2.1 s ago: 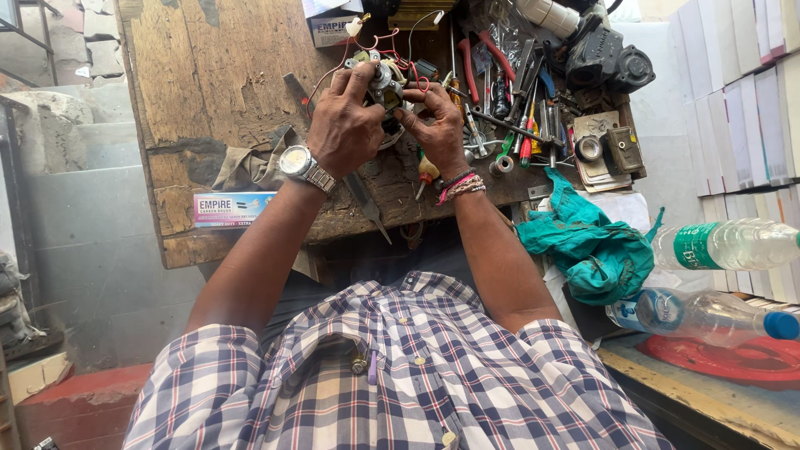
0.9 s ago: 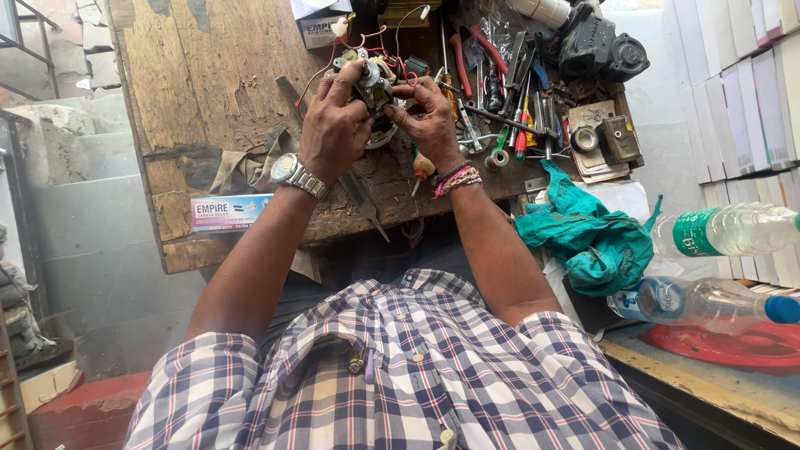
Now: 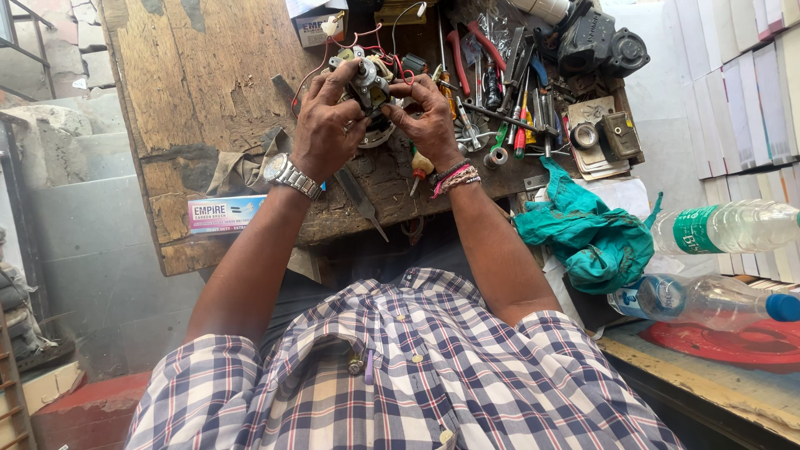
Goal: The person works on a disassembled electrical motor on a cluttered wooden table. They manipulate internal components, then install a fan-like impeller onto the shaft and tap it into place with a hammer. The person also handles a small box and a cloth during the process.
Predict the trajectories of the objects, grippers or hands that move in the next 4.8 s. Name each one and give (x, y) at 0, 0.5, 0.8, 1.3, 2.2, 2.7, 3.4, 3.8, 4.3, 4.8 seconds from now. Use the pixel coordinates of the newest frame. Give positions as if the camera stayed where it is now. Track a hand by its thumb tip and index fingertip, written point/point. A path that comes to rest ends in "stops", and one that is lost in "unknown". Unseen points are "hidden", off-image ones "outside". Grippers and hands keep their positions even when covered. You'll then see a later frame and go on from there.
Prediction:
small yellow oil bottle: (421, 165) (421, 165) (421, 165) (421, 165) (421, 165) (421, 165) (421, 165) (421, 165) (425, 157) (459, 100)
right hand: (382, 110)/(386, 90) (382, 110)/(386, 91) (382, 110)/(386, 90) (381, 109)/(385, 90) (383, 110)/(387, 89) (383, 108)/(387, 88) (379, 109)/(382, 87) (382, 105)/(380, 85) (432, 178)/(419, 152) (468, 107)/(473, 93)

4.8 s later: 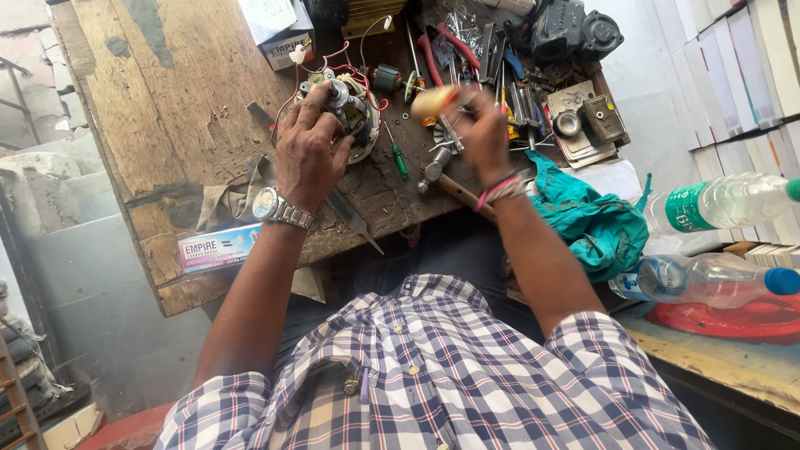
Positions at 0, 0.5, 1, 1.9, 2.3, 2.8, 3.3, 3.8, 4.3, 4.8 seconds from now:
small yellow oil bottle: (434, 103) (450, 59) stops
tiny blue and pink box: hidden hidden (300, 197) (300, 197) (300, 202) (323, 199) (350, 196) (354, 202) (348, 191) (352, 196)
left hand: (347, 140)/(334, 132) (344, 159)/(330, 151) (241, 222)/(213, 196) (263, 205)/(245, 178) (297, 238)/(272, 206) (312, 231)/(287, 192) (355, 213)/(340, 169) (364, 213)/(354, 184) (359, 203)/(334, 167) (357, 210)/(332, 163)
right hand: (445, 107)/(448, 93) (458, 82)/(486, 48) (377, 266)/(368, 253) (318, 206)/(315, 184) (301, 217)/(297, 184) (317, 209)/(292, 179) (363, 200)/(345, 174) (368, 189)/(361, 178) (357, 187)/(358, 183) (361, 193)/(361, 190)

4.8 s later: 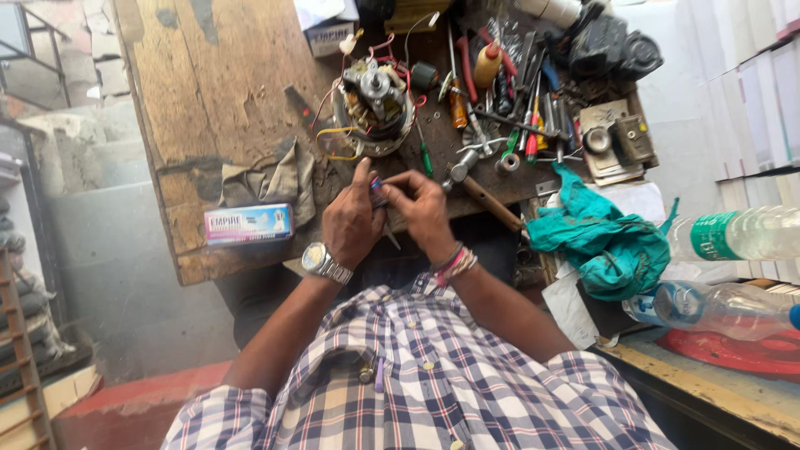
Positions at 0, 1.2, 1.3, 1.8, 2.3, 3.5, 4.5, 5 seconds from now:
long pink and blue Empire box: (248, 224) (355, 196) (361, 196) (354, 173) (366, 192) (367, 206) (591, 162) (591, 162)
tiny blue and pink box: (376, 190) (361, 219) (361, 226) (355, 200) hidden hidden hidden hidden
beige rag: (270, 177) (270, 177) (270, 177) (270, 177) (270, 177) (306, 176) (411, 208) (404, 178)
left hand: (378, 205)/(360, 156) (334, 223)/(334, 205) (338, 215)/(337, 197) (337, 178)/(333, 171) (356, 223)/(353, 209) (329, 218)/(320, 179) (394, 222)/(395, 189) (362, 188)/(380, 173)
right hand: (384, 189)/(384, 186) (368, 219)/(368, 208) (366, 222)/(367, 207) (358, 197)/(351, 189) (394, 210)/(391, 184) (386, 214)/(389, 203) (398, 203)/(390, 180) (393, 215)/(388, 184)

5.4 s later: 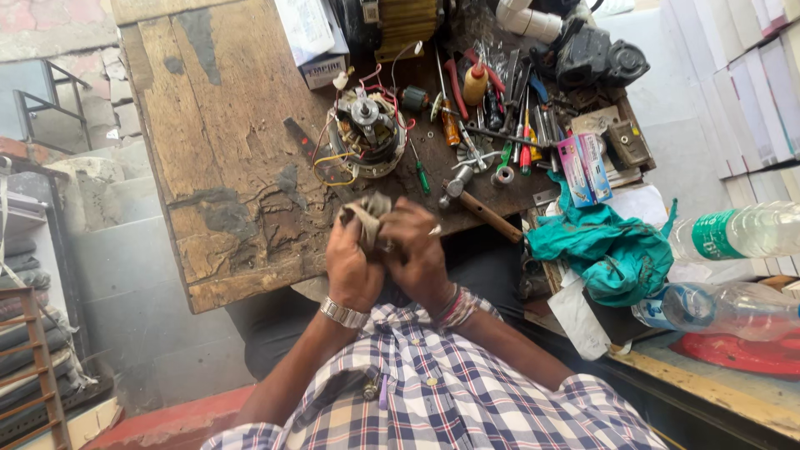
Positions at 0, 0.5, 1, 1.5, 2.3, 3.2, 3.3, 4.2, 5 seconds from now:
beige rag: (368, 220) (366, 226) (237, 226) (248, 223) stops
wooden-handled hammer: (481, 209) (481, 209) (483, 201) (505, 212) stops
left hand: (354, 217)/(362, 204) (359, 229)/(363, 211) (306, 230)/(309, 204) (329, 193)/(304, 174) (340, 195)/(314, 173) (341, 193)/(317, 171) (341, 193)/(317, 171) (342, 193)/(317, 172) (336, 202)/(317, 181)
right hand: (385, 245)/(387, 230) (404, 239)/(399, 226) (490, 214)/(485, 197) (425, 129)/(423, 123) (438, 127)/(435, 117) (369, 115)/(373, 101) (370, 117)/(375, 103) (369, 122)/(375, 103) (452, 205)/(453, 197)

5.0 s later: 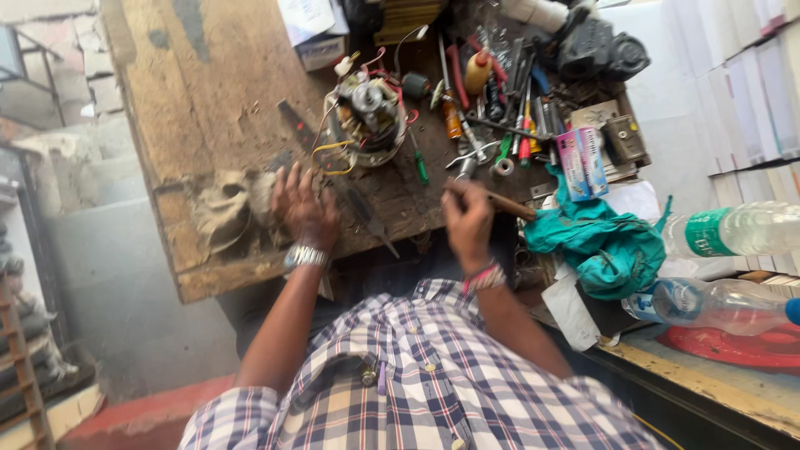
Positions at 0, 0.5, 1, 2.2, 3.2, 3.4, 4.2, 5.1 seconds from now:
beige rag: (235, 210) (301, 199) (367, 216) (278, 188) (273, 202) stops
wooden-handled hammer: (502, 202) (502, 202) (502, 202) (487, 196) (559, 207) stops
small green screwdriver: (419, 162) (419, 162) (419, 162) (419, 162) (419, 162) (419, 162) (437, 170) (448, 179)
silver T-shaped socket wrench: (472, 141) (472, 141) (472, 141) (472, 141) (463, 137) (472, 131) (547, 128) (547, 128)
left hand: (328, 189)/(309, 166) (306, 217)/(307, 203) (363, 218)/(360, 203) (304, 231)/(289, 209) (338, 216)/(323, 198) stops
right hand: (447, 194)/(449, 186) (373, 225)/(364, 199) (374, 218)/(367, 210) (480, 211)/(482, 191) (463, 143)/(470, 131) (477, 139)/(479, 128) (435, 179)/(436, 163) (475, 165)/(471, 144)

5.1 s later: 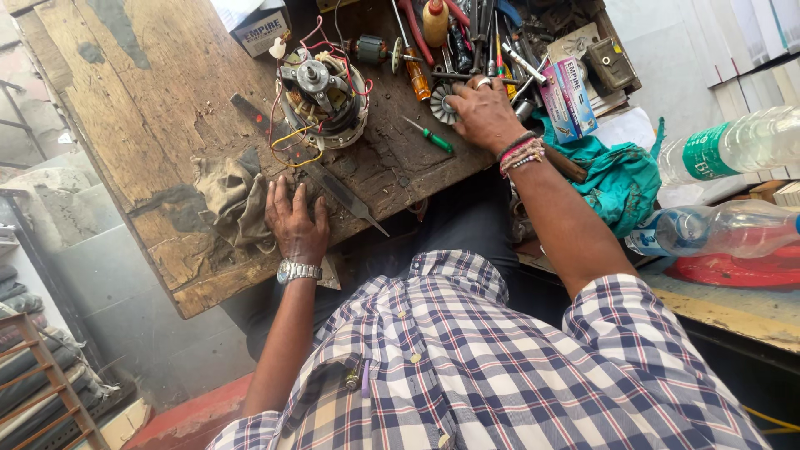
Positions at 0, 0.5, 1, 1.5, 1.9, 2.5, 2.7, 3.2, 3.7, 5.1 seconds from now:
off-white fan impeller: (446, 104) (454, 88) (405, 84) (348, 64) (373, 49) (369, 24) (379, 37) (374, 13) (320, 70) (330, 83)
left hand: (321, 200)/(303, 186) (320, 201)/(302, 187) (318, 199)/(300, 184) (322, 194)/(304, 180) (305, 180)/(287, 166) (289, 75)/(276, 51) (295, 106)/(280, 84) (277, 75)/(276, 59) (298, 76)/(304, 67) (300, 92)/(295, 60)
right hand: (455, 121)/(447, 99) (471, 90)/(472, 75) (436, 84)/(429, 75) (382, 59)/(378, 44) (409, 48)/(414, 22) (396, 23)/(382, 9) (392, 39)/(382, 28) (409, 34)/(415, 3) (360, 71)/(351, 51) (363, 77)/(364, 65)

